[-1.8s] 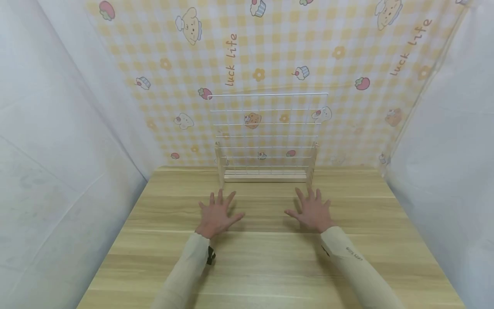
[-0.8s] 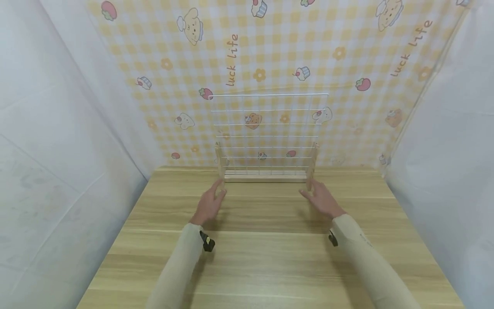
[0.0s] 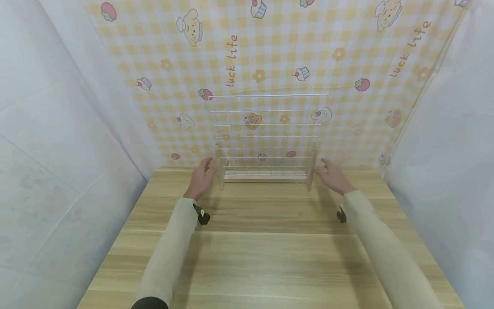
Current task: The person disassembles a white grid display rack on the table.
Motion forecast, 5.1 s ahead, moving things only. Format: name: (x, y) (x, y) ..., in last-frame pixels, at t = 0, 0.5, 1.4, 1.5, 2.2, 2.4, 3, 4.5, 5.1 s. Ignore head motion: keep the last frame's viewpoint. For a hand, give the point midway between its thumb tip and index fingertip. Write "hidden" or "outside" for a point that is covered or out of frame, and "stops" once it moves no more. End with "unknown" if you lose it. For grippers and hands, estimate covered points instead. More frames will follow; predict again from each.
white wire grid panel: (267, 138) (267, 138) (265, 139) (264, 140) (260, 150) (259, 151) (256, 156) (254, 169) (254, 168)
slotted wooden stand: (266, 177) (265, 176) (264, 177) (264, 179) (262, 188) (261, 190) (260, 194) (260, 203) (258, 203)
left hand: (210, 161) (212, 147) (214, 149) (214, 151) (208, 168) (208, 172) (208, 188) (220, 216) (221, 215)
right hand: (317, 163) (310, 147) (309, 149) (309, 149) (305, 151) (303, 151) (299, 149) (281, 148) (264, 156)

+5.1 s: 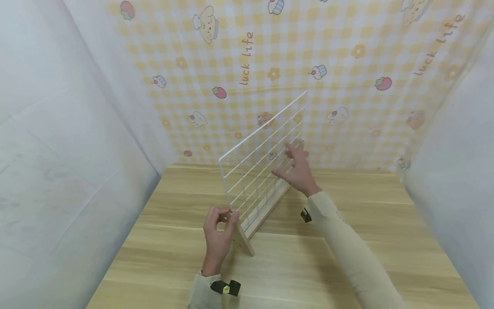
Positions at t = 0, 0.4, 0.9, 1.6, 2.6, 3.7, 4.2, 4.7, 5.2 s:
white wire grid panel: (266, 168) (267, 168) (267, 168) (266, 167) (266, 160) (264, 149) (264, 136) (263, 124) (266, 115)
right hand: (277, 157) (273, 162) (273, 163) (273, 161) (273, 155) (273, 144) (272, 132) (272, 123) (277, 113)

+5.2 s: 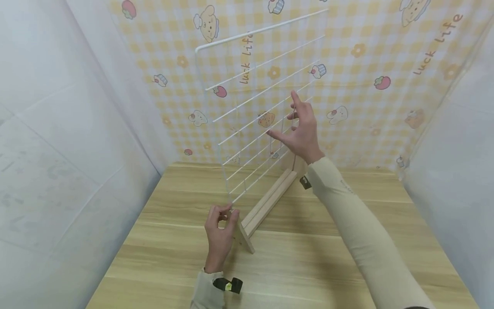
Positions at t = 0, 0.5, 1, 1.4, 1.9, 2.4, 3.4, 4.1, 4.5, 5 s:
white wire grid panel: (266, 113) (277, 123) (288, 146) (297, 166) (310, 188) (322, 201) (334, 207) (341, 205) stops
slotted wooden stand: (270, 201) (270, 201) (270, 201) (270, 201) (270, 201) (270, 201) (269, 201) (266, 198) (261, 196) (260, 193)
left hand: (232, 211) (232, 212) (232, 212) (232, 211) (232, 211) (233, 211) (233, 210) (235, 217) (239, 223) (242, 222)
right hand: (277, 111) (288, 120) (300, 140) (308, 159) (318, 180) (326, 193) (343, 200) (344, 201) (340, 200) (340, 205)

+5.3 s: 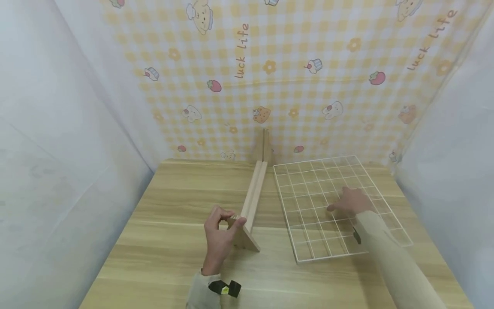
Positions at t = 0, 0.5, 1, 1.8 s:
white wire grid panel: (335, 203) (333, 200) (329, 200) (325, 204)
left hand: (238, 220) (244, 217) (250, 218) (255, 218)
right hand: (335, 203) (330, 208) (326, 208) (323, 211)

